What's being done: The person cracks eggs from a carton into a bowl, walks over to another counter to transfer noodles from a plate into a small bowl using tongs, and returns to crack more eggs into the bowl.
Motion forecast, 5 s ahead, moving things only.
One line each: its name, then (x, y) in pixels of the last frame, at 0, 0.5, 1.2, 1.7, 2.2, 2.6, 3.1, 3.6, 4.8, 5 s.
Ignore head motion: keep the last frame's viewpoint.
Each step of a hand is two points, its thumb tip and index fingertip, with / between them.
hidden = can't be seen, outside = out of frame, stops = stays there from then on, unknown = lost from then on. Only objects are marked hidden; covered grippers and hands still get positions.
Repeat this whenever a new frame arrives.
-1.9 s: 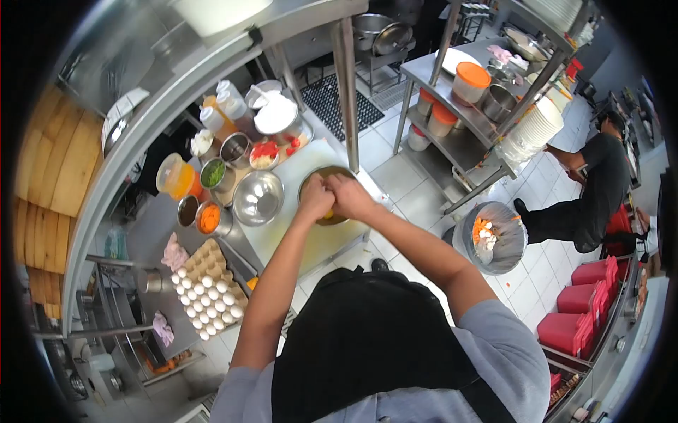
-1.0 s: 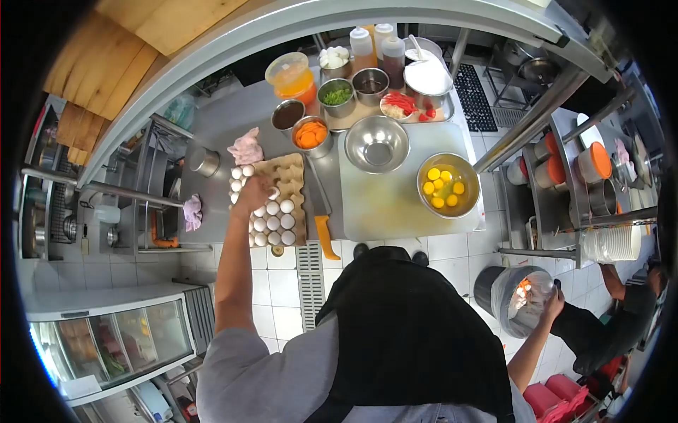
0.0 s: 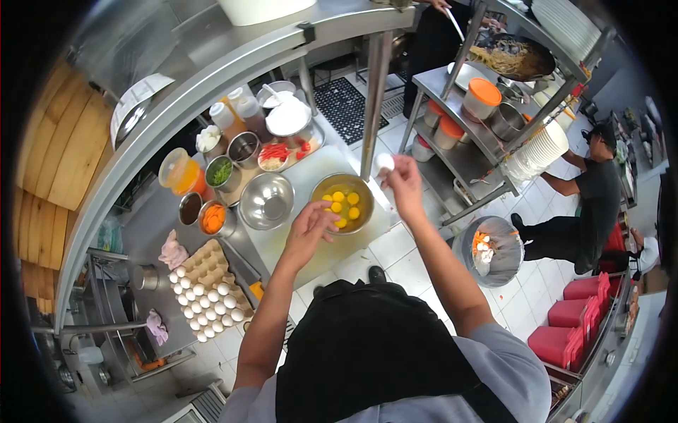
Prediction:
white egg: (385, 162) (390, 147) (355, 197) (347, 195) (340, 194) (340, 198) (339, 197) (337, 194) (335, 189) (334, 188)
left hand: (326, 215)/(330, 207) (335, 219)/(336, 211) (349, 199)/(346, 193) (347, 194)/(337, 188) (339, 195)/(332, 188) (337, 193)/(335, 195) (339, 190)/(336, 195) (335, 189)/(332, 189) (335, 188)/(334, 186) (333, 190)/(332, 183)
right hand: (383, 172)/(387, 160) (392, 149)/(388, 142) (349, 208)/(350, 191) (346, 207)/(343, 189) (347, 200)/(339, 187) (343, 202)/(336, 188) (337, 204)/(334, 189) (333, 203)/(331, 187) (333, 195)/(335, 182) (333, 196)/(334, 182)

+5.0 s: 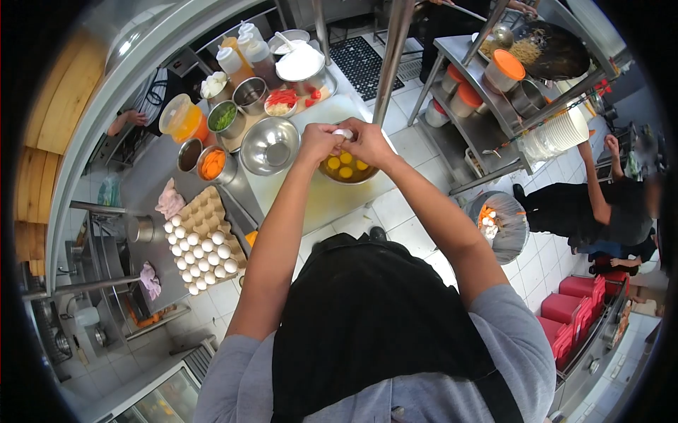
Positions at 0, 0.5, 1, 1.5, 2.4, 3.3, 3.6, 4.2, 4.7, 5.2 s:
white egg: (343, 133) (343, 126) (351, 115) (428, 147) hidden hidden hidden hidden hidden hidden
left hand: (342, 138)/(342, 132) (336, 134)/(343, 118) (344, 123)/(342, 104) (325, 136)/(326, 129) (330, 167)/(333, 166) (326, 165)/(330, 165) (328, 165)/(333, 163) (326, 166)/(329, 166) (327, 166)/(330, 165) (328, 163)/(333, 160)
right hand: (341, 143)/(344, 129) (354, 137)/(344, 120) (361, 127)/(356, 110) (435, 159)/(431, 145) (503, 226)/(499, 222) stops

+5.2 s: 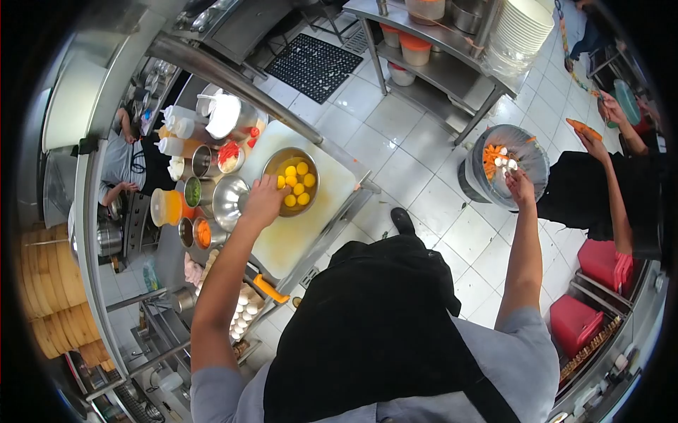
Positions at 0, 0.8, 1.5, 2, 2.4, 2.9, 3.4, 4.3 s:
left hand: (280, 198)/(286, 191) (270, 206)/(272, 201) (268, 215)/(264, 200) stops
right hand: (516, 168)/(513, 165) (346, 185)/(330, 175) (292, 194)/(282, 186) (293, 195)/(284, 184) (289, 199)/(283, 189) (284, 200)/(280, 190) (284, 192)/(281, 186) (287, 187)/(283, 181)

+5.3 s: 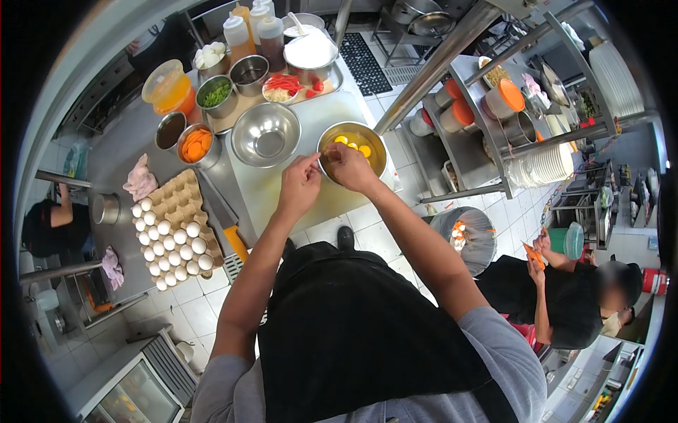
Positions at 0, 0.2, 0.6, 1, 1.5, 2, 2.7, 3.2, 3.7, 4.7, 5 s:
white egg: (193, 229) (193, 229) (193, 229) (193, 229) (193, 229) (193, 229) (193, 229) (191, 230) (186, 220) (399, 135) (365, 150)
left hand: (314, 171)/(319, 155) (315, 172)/(320, 155) (316, 174)/(323, 158) (312, 176)/(317, 160) (311, 177)/(317, 161) (303, 184)/(308, 164) (169, 238)/(165, 226) (155, 258)/(151, 247) (146, 242)/(145, 228) (361, 149)/(365, 131) (364, 155)/(371, 141)
right hand: (331, 162)/(329, 150) (329, 163)/(327, 150) (333, 167)/(325, 153) (334, 180)/(324, 162) (341, 192)/(335, 169) (446, 203)/(456, 187) (358, 216)/(350, 197) (193, 238)/(191, 222) (194, 225)/(185, 212) (413, 134)/(403, 123) (376, 149)/(371, 146)

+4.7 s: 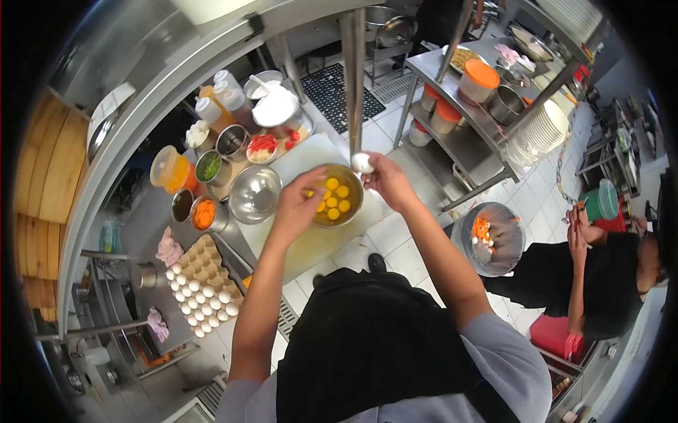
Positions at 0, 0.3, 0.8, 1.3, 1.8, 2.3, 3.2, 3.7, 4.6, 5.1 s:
white egg: (362, 163) (333, 187) (330, 187) (328, 188) (377, 172) hidden hidden hidden hidden hidden
white egg: (194, 286) (194, 286) (194, 286) (194, 286) (194, 285) (194, 285) (193, 283) (293, 226) (358, 168) (328, 191)
left hand: (320, 190)/(321, 172) (333, 192)/(337, 177) (329, 189)/(322, 184) (323, 192)/(322, 179) (292, 184)/(288, 170) (187, 272)/(181, 259) (193, 289)/(188, 273) (280, 220)/(281, 209) (330, 187)/(329, 174) (329, 193)/(331, 186)
right hand: (373, 157)/(363, 150) (340, 184)/(339, 182) (330, 202)/(325, 185) (339, 197)/(330, 182) (376, 181)/(373, 167) (470, 205)/(471, 193) (279, 267)/(273, 259) (293, 242)/(286, 215) (365, 158)/(356, 159) (331, 202)/(328, 183)

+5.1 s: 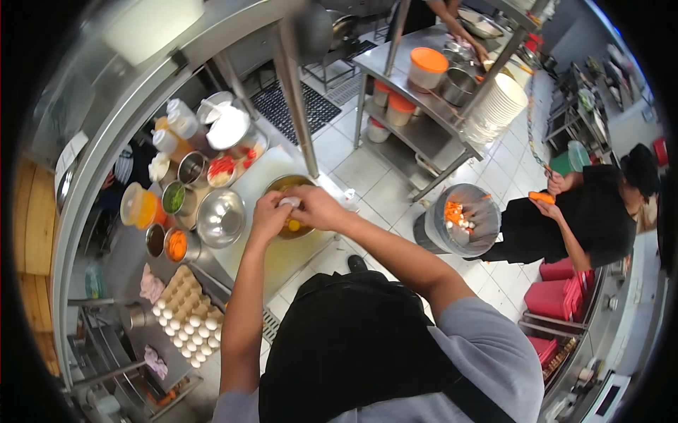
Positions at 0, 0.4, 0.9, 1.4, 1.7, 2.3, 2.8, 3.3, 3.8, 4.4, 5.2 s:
white egg: (289, 203) (286, 203) (275, 199) hidden hidden hidden hidden hidden hidden hidden hidden
white egg: (167, 314) (167, 314) (167, 314) (166, 315) (165, 315) (194, 276) (331, 136) (322, 156) (290, 197) (278, 203) hidden
left hand: (290, 205)/(291, 198) (290, 202)/(286, 199) (285, 198)/(279, 181) (167, 308)/(157, 302) (173, 315)/(162, 309) (186, 278)/(189, 268) (288, 221)/(290, 209) (284, 211)/(282, 199) (291, 202)/(291, 193) (281, 206)/(277, 196) (212, 225)/(199, 203)
right hand: (293, 213)/(287, 195) (292, 211)/(284, 195) (293, 202)/(282, 181) (451, 190)/(455, 180) (446, 200)/(449, 189) (287, 257)/(275, 238) (329, 137)/(336, 131) (326, 148)/(320, 147) (295, 203)/(295, 189) (298, 204)/(286, 195) (473, 222)/(474, 216)

